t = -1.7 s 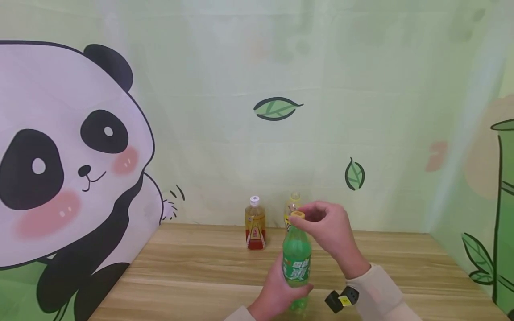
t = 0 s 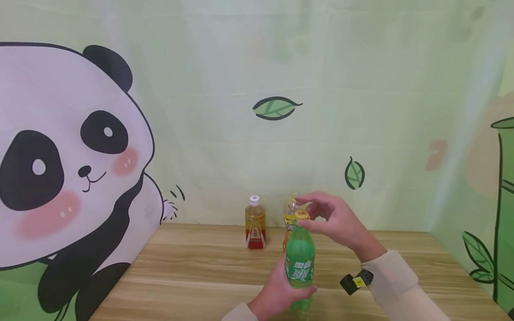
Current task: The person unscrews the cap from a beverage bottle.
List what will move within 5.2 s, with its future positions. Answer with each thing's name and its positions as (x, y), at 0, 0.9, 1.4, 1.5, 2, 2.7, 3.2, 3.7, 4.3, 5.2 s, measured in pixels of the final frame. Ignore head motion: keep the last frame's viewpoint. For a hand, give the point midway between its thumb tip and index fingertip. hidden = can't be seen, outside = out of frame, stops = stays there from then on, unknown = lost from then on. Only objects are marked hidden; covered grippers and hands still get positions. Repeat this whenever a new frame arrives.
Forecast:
green soda bottle: (300, 264) (302, 258) (312, 240) (316, 237) (330, 231) (331, 225) stops
orange-yellow bottle cap: (302, 215) (313, 212) (335, 234) (338, 239) (341, 268) (337, 286) (339, 292) stops
left hand: (305, 259) (306, 254) (313, 237) (315, 234) (327, 232) (326, 224) (325, 225) (324, 227) (318, 234) (300, 236)
right hand: (291, 210) (302, 209) (323, 229) (326, 234) (328, 261) (326, 277) (328, 284) (329, 286) (327, 278) (310, 251)

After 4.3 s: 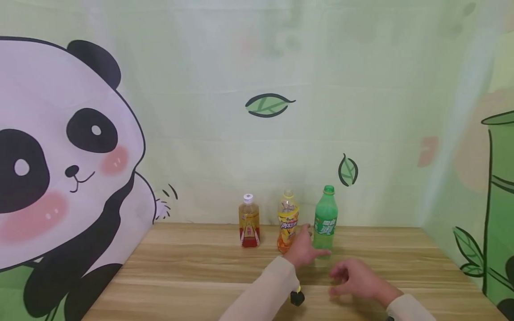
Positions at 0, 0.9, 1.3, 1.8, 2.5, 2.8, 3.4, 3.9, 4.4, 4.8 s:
left hand: (312, 231) (294, 234) (265, 222) (247, 215) (248, 211) (248, 212) (251, 213) stops
right hand: (321, 275) (304, 249) (287, 232) (267, 217) (251, 204) (248, 198) (246, 197) stops

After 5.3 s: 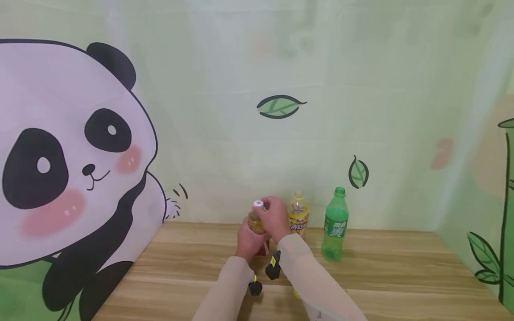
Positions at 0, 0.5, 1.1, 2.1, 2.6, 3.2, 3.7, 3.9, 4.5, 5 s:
tea bottle with red and gold label: (259, 230) (262, 231) (274, 238) (299, 258) (305, 263) stops
white bottle cap: (258, 204) (261, 204) (274, 208) (301, 223) (306, 227) stops
left hand: (262, 218) (265, 219) (277, 223) (304, 242) (309, 245) stops
right hand: (254, 200) (254, 200) (265, 205) (290, 221) (295, 224) (295, 224) (293, 227) (293, 227) (293, 222) (292, 222)

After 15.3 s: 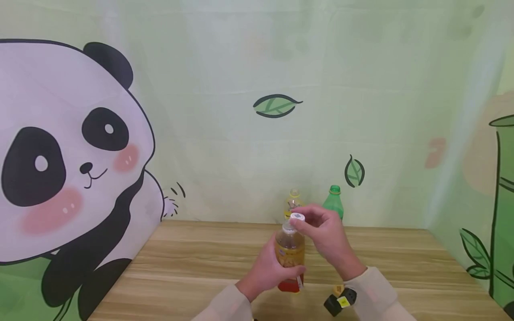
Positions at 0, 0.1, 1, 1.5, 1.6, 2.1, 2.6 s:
tea bottle with red and gold label: (290, 256) (287, 254) (262, 230) (259, 225) stops
white bottle cap: (297, 218) (297, 217) (278, 244) (265, 264) (262, 268) (250, 279) (247, 284)
left hand: (294, 242) (291, 240) (265, 220) (261, 215) stops
right hand: (286, 212) (286, 213) (270, 238) (258, 258) (255, 261) (246, 273) (246, 278)

